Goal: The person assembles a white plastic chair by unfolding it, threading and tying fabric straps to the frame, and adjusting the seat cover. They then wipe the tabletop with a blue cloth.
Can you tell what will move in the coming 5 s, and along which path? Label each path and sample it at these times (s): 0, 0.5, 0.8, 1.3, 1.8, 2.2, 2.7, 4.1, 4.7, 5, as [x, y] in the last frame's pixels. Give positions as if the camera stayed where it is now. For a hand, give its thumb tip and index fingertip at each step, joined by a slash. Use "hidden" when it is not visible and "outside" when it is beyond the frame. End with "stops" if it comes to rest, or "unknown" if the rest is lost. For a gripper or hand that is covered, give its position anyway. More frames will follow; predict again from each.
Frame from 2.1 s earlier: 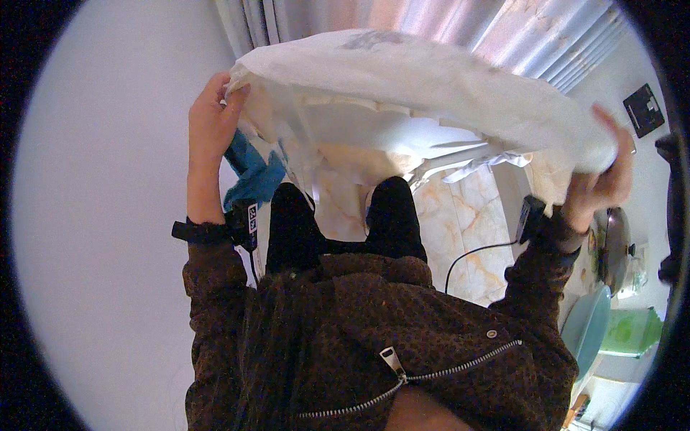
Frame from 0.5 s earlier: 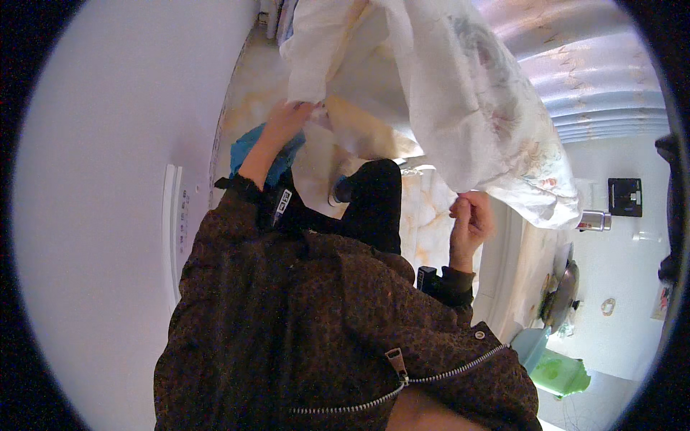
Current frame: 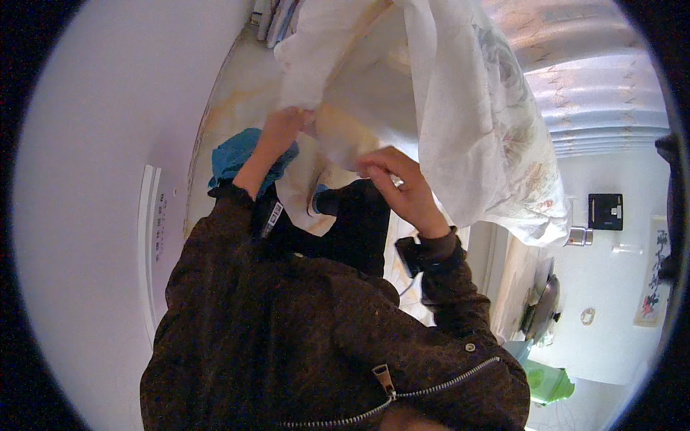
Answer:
white floral chair back cover with ties: [458, 108] [461, 110] [473, 97] [472, 51] [474, 43] [472, 33] [481, 47] [415, 8] [416, 87] [460, 125]
blue cloth: [246, 156] [235, 158] [239, 155] [237, 150] [240, 151] [238, 151] [235, 152] [245, 137] [253, 152] [255, 157]
left hand: [307, 113]/[304, 117] [291, 103]/[286, 98] [297, 111]/[297, 100] [309, 116]/[303, 101] [314, 119]/[310, 103] [297, 107]/[293, 97] [298, 114]/[297, 104] [218, 64]/[232, 63] [249, 91]/[252, 90] [253, 90]/[254, 93]
right hand: [366, 177]/[360, 169] [333, 132]/[327, 127] [324, 122]/[321, 113] [314, 116]/[313, 109] [310, 120]/[312, 112] [309, 121]/[310, 115] [364, 107]/[356, 103] [600, 195]/[547, 186] [462, 248]/[443, 245] [570, 248]/[575, 237]

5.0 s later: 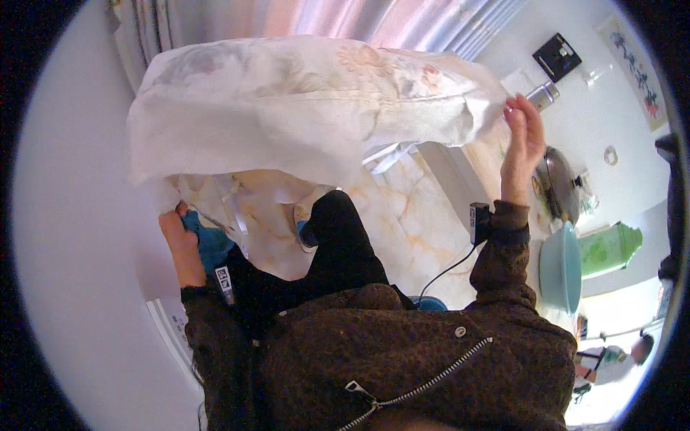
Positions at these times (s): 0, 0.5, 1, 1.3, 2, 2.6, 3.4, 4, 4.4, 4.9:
white floral chair back cover with ties: [313, 102] [315, 110] [325, 112] [332, 115] [337, 112] [309, 98] [320, 98] [299, 103] [285, 87] [330, 82]
blue cloth: [211, 242] [210, 245] [205, 235] [208, 235] [218, 244] [223, 240] [226, 238] [238, 235] [263, 220] [319, 203]
left hand: [175, 196]/[177, 197] [174, 198]/[178, 203] [158, 187]/[159, 171] [146, 202]/[155, 187] [168, 192]/[175, 191] [178, 179]/[190, 178] [177, 188]/[190, 183] [230, 176]/[230, 171] [263, 151]/[265, 156] [313, 138]/[314, 141]
right hand: [515, 114]/[515, 100] [498, 118]/[499, 108] [461, 157]/[463, 152] [461, 165]/[463, 160] [441, 168]/[444, 163] [394, 151]/[391, 144] [408, 154]/[398, 145] [377, 148]/[373, 153] [363, 125]/[353, 139] [369, 134]/[354, 145]

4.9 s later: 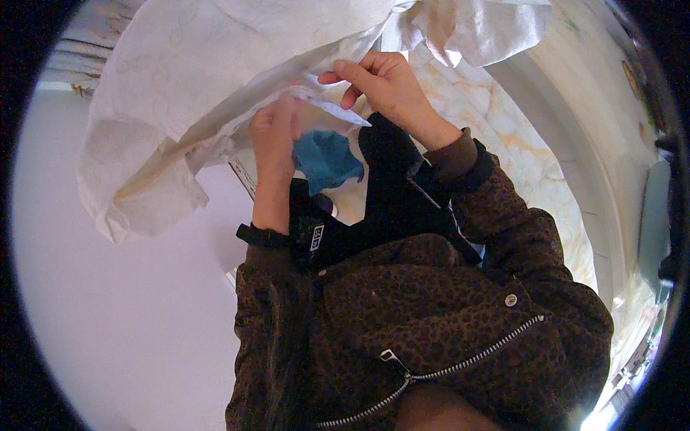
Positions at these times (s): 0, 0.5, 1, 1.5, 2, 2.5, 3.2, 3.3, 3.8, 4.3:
white floral chair back cover with ties: [259, 38] [267, 28] [259, 31] [253, 32] [249, 31] stops
blue cloth: [326, 159] [324, 169] [328, 176] [320, 191] stops
left hand: [285, 97]/[296, 95] [291, 102]/[304, 94] [304, 117]/[313, 110] [293, 129]/[300, 124] [294, 133]/[301, 129] [298, 133]/[305, 131] stops
right hand: [333, 67]/[327, 86] [337, 89]/[351, 117] [325, 100]/[329, 122] [389, 17]/[377, 25] [394, 15]/[384, 22] [378, 11]/[367, 19] [385, 10]/[374, 18] [378, 11]/[367, 18] [377, 19]/[372, 24] [390, 29]/[374, 30]

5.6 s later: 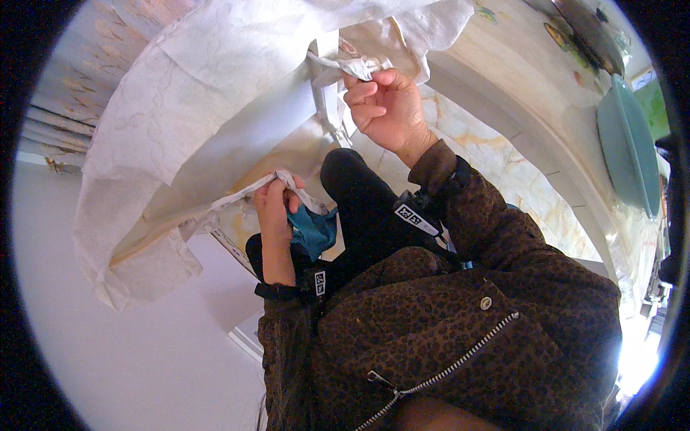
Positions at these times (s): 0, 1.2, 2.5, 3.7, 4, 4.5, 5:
white floral chair back cover with ties: [221, 75] [222, 72] [215, 85] [222, 79] [215, 85] [204, 92] [210, 93]
blue cloth: [313, 231] [308, 229] [304, 233] [305, 232] [307, 239] [312, 234] [296, 219]
left hand: [282, 178]/[288, 178] [277, 178]/[285, 177] [278, 178]/[286, 182] [284, 186]/[287, 180] [288, 187]/[294, 186] [298, 168]/[286, 157] [278, 183]/[264, 171]
right hand: [378, 70]/[356, 69] [342, 74]/[324, 87] [346, 173]/[333, 173] [313, 185]/[313, 176] [268, 174]/[278, 170] [216, 165]/[224, 181] [228, 171]/[241, 179]

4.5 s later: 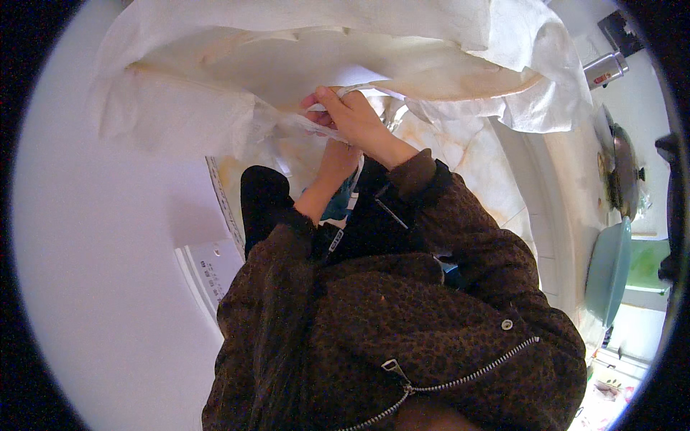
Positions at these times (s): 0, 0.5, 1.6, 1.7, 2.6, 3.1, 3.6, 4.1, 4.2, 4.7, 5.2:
white floral chair back cover with ties: [340, 22] [342, 27] [335, 37] [335, 39] [343, 43] [343, 42] [342, 43] [342, 43] [340, 37] [339, 35] [339, 31]
blue cloth: [339, 201] [332, 181] [314, 199] [311, 198] [320, 200] [313, 178] [326, 194] [311, 191] [305, 192] [315, 193] [306, 186]
left hand: [362, 139]/[357, 124] [337, 141]/[329, 122] [318, 139]/[320, 145] [316, 139]/[317, 144] [311, 130]/[318, 130] [313, 124]/[317, 114] [311, 121]/[311, 119] [302, 169]/[290, 174] [296, 146]/[288, 143] [324, 134]/[328, 133] [315, 124]/[318, 120]
right hand: [316, 90]/[305, 108] [323, 102]/[322, 117] [330, 114]/[335, 115] [331, 115]/[333, 114] [333, 114]/[334, 125] [331, 118]/[334, 129] [330, 120]/[335, 131] [328, 120]/[335, 131] [329, 120]/[336, 130] [331, 117]/[328, 128] [347, 114]/[334, 127]

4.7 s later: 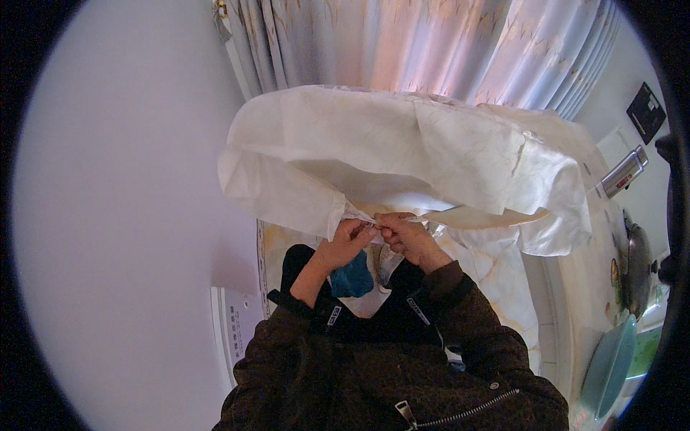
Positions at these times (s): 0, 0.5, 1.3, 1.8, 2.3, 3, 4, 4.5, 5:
blue cloth: [350, 277] [343, 269] [341, 277] [357, 294] [348, 275] [353, 289] [358, 276] stops
left hand: [371, 229]/[374, 229] [364, 218]/[368, 216] [368, 223]/[373, 230] [396, 251]/[397, 262] [362, 219]/[361, 219] [375, 235]/[374, 243] [366, 219]/[369, 223] [374, 219]/[375, 215] [378, 221]/[379, 220]

